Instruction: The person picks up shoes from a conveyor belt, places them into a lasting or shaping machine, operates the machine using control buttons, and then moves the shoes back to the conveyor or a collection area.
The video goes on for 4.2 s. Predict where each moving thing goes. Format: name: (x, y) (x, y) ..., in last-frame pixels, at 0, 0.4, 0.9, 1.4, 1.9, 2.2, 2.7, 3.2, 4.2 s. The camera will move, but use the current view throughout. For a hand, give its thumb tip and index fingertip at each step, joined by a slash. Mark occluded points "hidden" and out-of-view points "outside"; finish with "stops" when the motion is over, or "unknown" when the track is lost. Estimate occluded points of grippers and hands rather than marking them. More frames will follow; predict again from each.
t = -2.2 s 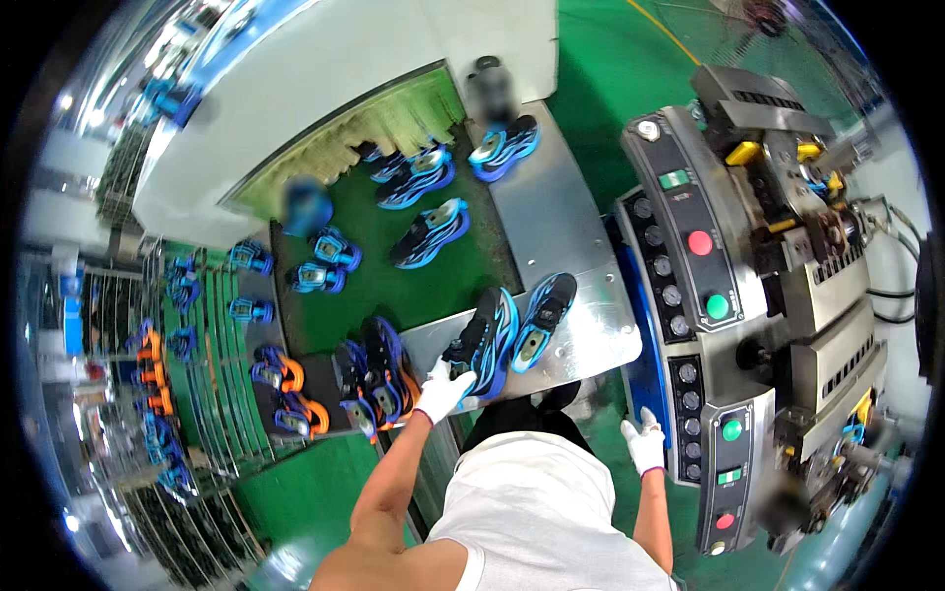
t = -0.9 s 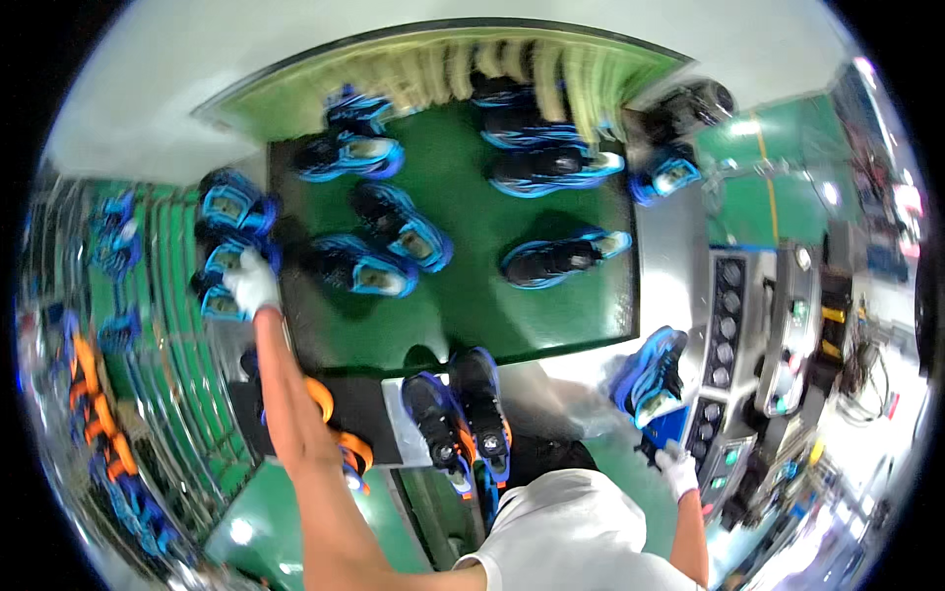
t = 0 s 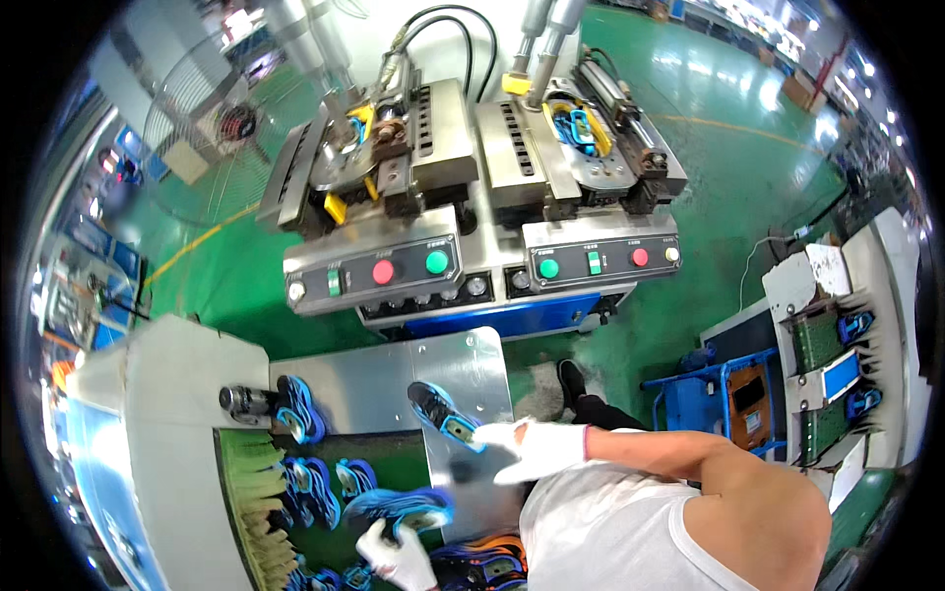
black and blue sneaker: (447, 415) (447, 415) (447, 415) (447, 415) (447, 415) (447, 415) (447, 415) (442, 416) (495, 368)
black and blue sneaker: (399, 511) (579, 264) (702, 260) (689, 258) (583, 132) (578, 138) (580, 125) (585, 111) (585, 111)
black and blue sneaker: (579, 131) (579, 131) (577, 133) (574, 122) (509, 345) (470, 383) (461, 379) (460, 381) (541, 368)
left hand: (401, 527)/(385, 523) (582, 254)/(581, 218) (572, 146)/(550, 139) (557, 131)/(547, 130) (504, 390)/(486, 372) (488, 410)/(452, 413) (487, 400)/(450, 408) (482, 432)/(449, 439) (517, 399)/(485, 389)
right hand: (505, 474)/(484, 431) (579, 302)/(570, 286) (701, 297)/(703, 296) (695, 295)/(690, 283) (581, 127)/(584, 128) (570, 124)/(575, 127) (565, 130)/(578, 124) (542, 263)/(531, 223) (553, 385)/(562, 379)

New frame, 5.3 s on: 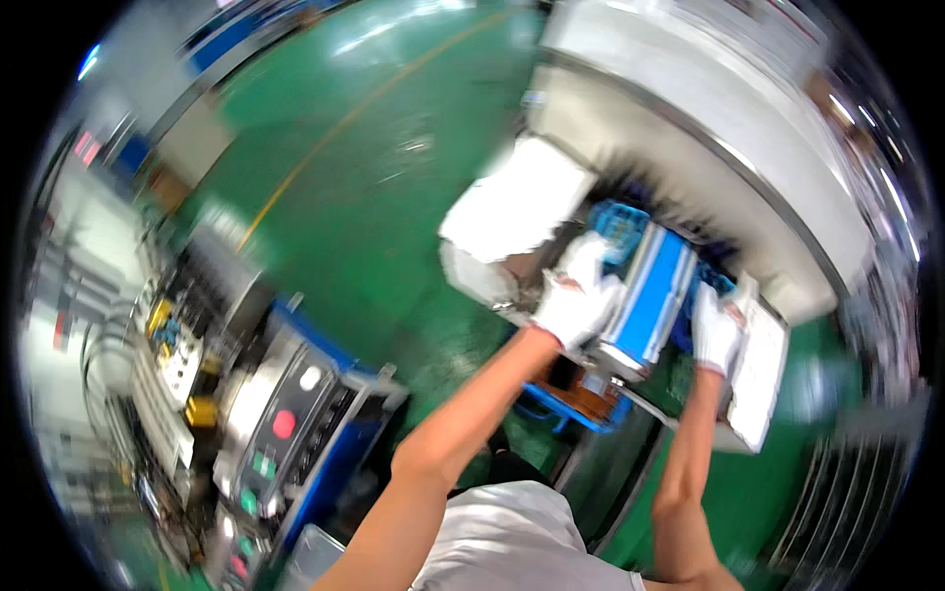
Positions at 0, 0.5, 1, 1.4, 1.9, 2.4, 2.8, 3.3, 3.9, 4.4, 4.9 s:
black and blue sneaker: outside outside outside outside (222, 571) (167, 483) (169, 484) (162, 442) (150, 457) (138, 471) (138, 471)
black and blue sneaker: (137, 476) (137, 476) (137, 476) (137, 476) (137, 476) (156, 466) (140, 518) outside outside outside outside
left hand: (613, 283)/(601, 240) outside outside outside (176, 562)/(159, 561) (161, 457)/(146, 469) (152, 527)/(140, 532) outside (360, 589)/outside outside outside
right hand: (708, 288)/(744, 277) (414, 454)/(417, 431) (370, 500)/(360, 474) outside (247, 561)/(248, 549) (201, 499)/(206, 464) (196, 485)/(194, 464) (163, 448)/(161, 443) (155, 428)/(156, 423) (274, 501)/(240, 496) (318, 524)/(298, 512)

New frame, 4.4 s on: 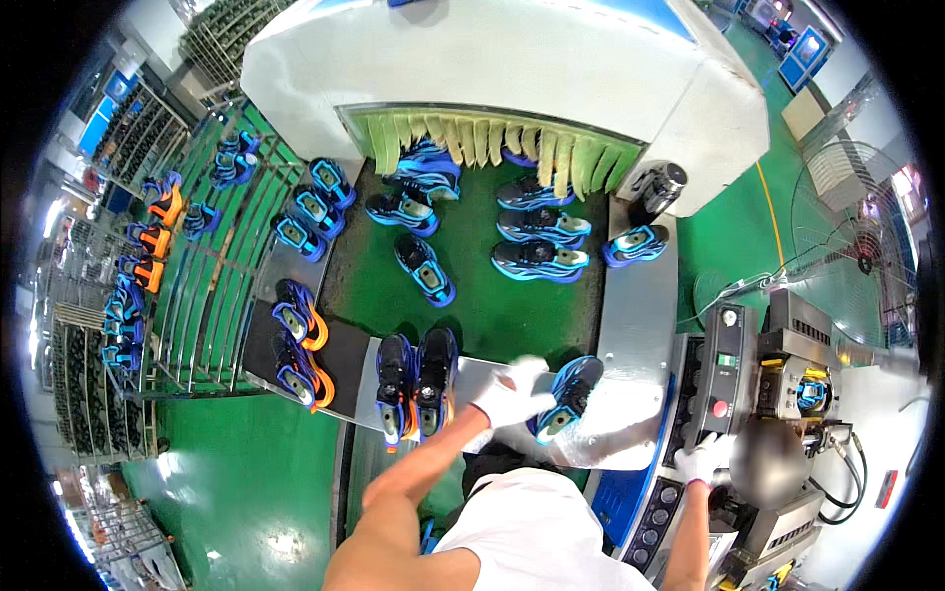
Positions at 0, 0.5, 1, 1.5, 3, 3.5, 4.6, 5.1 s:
black and blue sneaker: (771, 583) (771, 583) (771, 583) (771, 583) (744, 548) (753, 579) (599, 409) (605, 412)
black and blue sneaker: (424, 269) (428, 269) (621, 373) outside outside outside (753, 575) (753, 575)
left hand: (547, 399)/(541, 369) (438, 259)/(429, 252) (638, 427)/(636, 416) (739, 555)/(767, 544) (742, 554)/(760, 533) (750, 571)/(766, 558) (594, 438)/(592, 408) (571, 426)/(564, 388)
right hand: (683, 455)/(717, 432) (638, 483)/(658, 472) (595, 426)/(610, 409) outside outside outside (661, 517)/(698, 508) (584, 430)/(612, 419)

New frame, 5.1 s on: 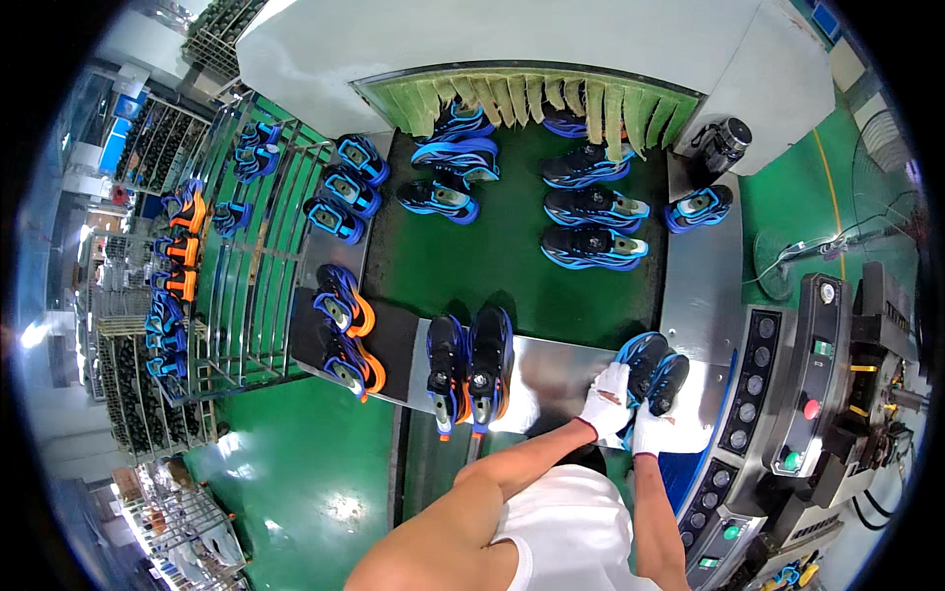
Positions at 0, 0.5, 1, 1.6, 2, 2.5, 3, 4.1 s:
black and blue sneaker: (664, 390) (665, 480) outside outside outside hidden hidden hidden
black and blue sneaker: (635, 372) (667, 418) outside outside outside hidden hidden hidden
black and blue sneaker: (594, 248) (594, 248) hidden hidden hidden (594, 256) (611, 306) (765, 540)
left hand: (630, 404)/(624, 364) (650, 436)/(653, 395) outside outside (613, 560)/(633, 549) (594, 253)/(566, 215) (629, 313)/(628, 304) (856, 387)/(871, 373)
right hand: (643, 407)/(671, 397) (660, 488)/(671, 482) outside outside outside (638, 521)/(649, 519) (639, 429)/(674, 401) (747, 581)/(770, 545)

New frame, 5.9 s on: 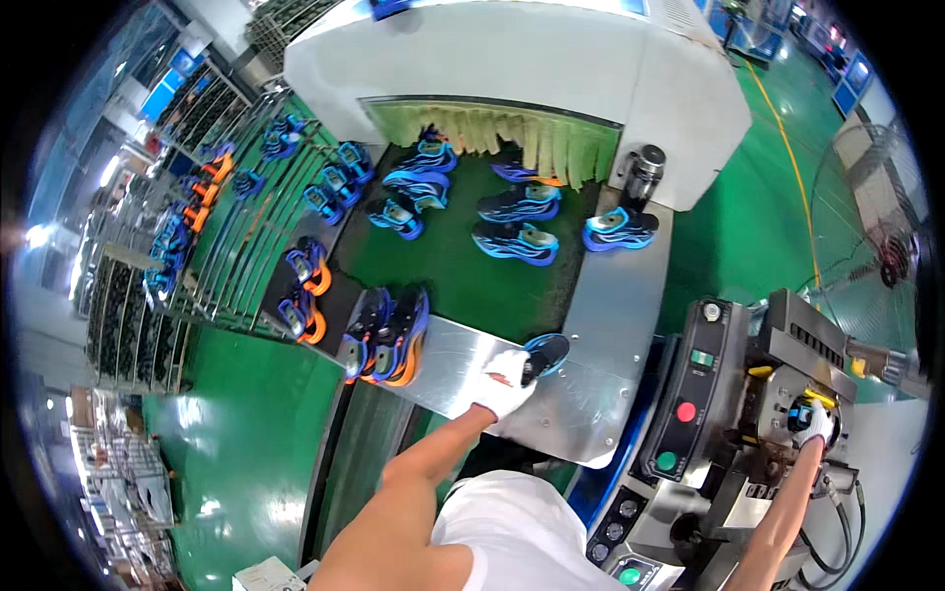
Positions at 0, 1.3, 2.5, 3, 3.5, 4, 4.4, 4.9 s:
black and blue sneaker: (537, 359) (555, 410) (526, 375) stops
black and blue sneaker: outside outside outside outside outside outside outside (563, 439)
black and blue sneaker: (808, 418) hidden hidden hidden hidden hidden hidden (831, 412)
black and blue sneaker: (394, 217) (372, 218) (388, 249) (558, 531) outside outside outside outside
left hand: (529, 379)/(523, 360) (394, 225)/(386, 217) (424, 255)/(420, 251) (528, 565)/(555, 565) outside outside/(733, 586) outside/(705, 590) (540, 429)/(556, 400)
right hand: (813, 393)/(811, 395) (551, 397)/(578, 399) (498, 378)/(542, 374) (515, 524)/(517, 521) outside outside outside outside

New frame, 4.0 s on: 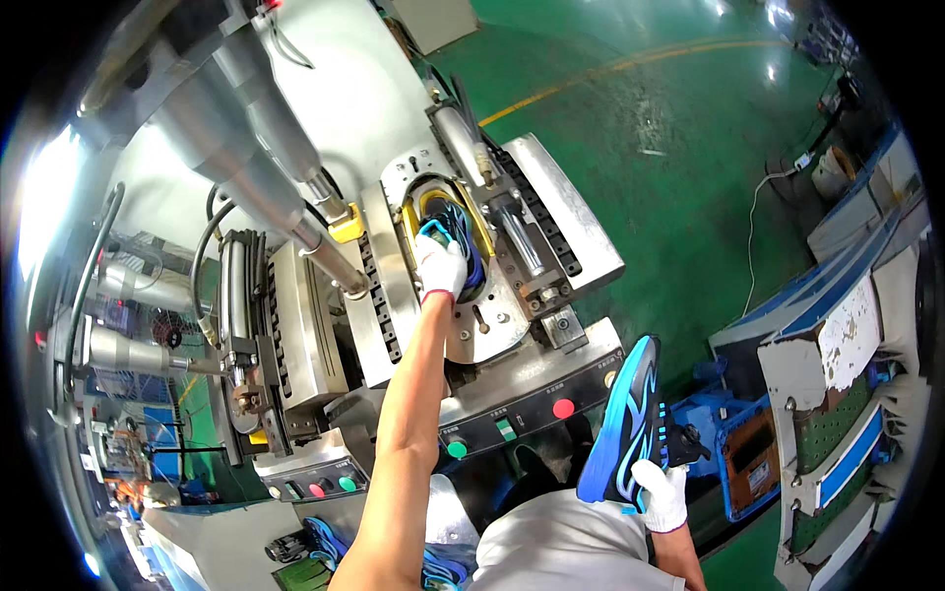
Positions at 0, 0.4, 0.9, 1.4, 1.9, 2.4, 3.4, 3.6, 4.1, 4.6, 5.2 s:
black and blue sneaker: (433, 566) (433, 566) (433, 566) (433, 566) (422, 557) (423, 553) (849, 441) (861, 404) (855, 425) hidden hidden
black and blue sneaker: (452, 245) (439, 326) (441, 529) (434, 537) (434, 537) (438, 536) (843, 516) (847, 489) hidden hidden hidden
black and blue sneaker: (632, 428) (556, 318) (485, 223) (471, 207) (489, 167) stops
left hand: (448, 242)/(422, 235) (406, 373)/(400, 353) (439, 556)/(420, 551) (474, 566)/(459, 568) (447, 552)/(435, 560) (451, 554)/(436, 553) (814, 451)/(828, 404) (841, 412)/(847, 369) (504, 506)/(496, 501) outside (403, 585)/(396, 581)
right hand: (631, 474)/(649, 426) (543, 348)/(549, 337) (459, 226)/(472, 217) (445, 240)/(453, 212) (469, 469)/(432, 443) (455, 536)/(458, 519) (815, 521)/(828, 527) (842, 480)/(853, 487) (660, 453)/(666, 429) (542, 476)/(546, 452) (434, 582)/(416, 557)

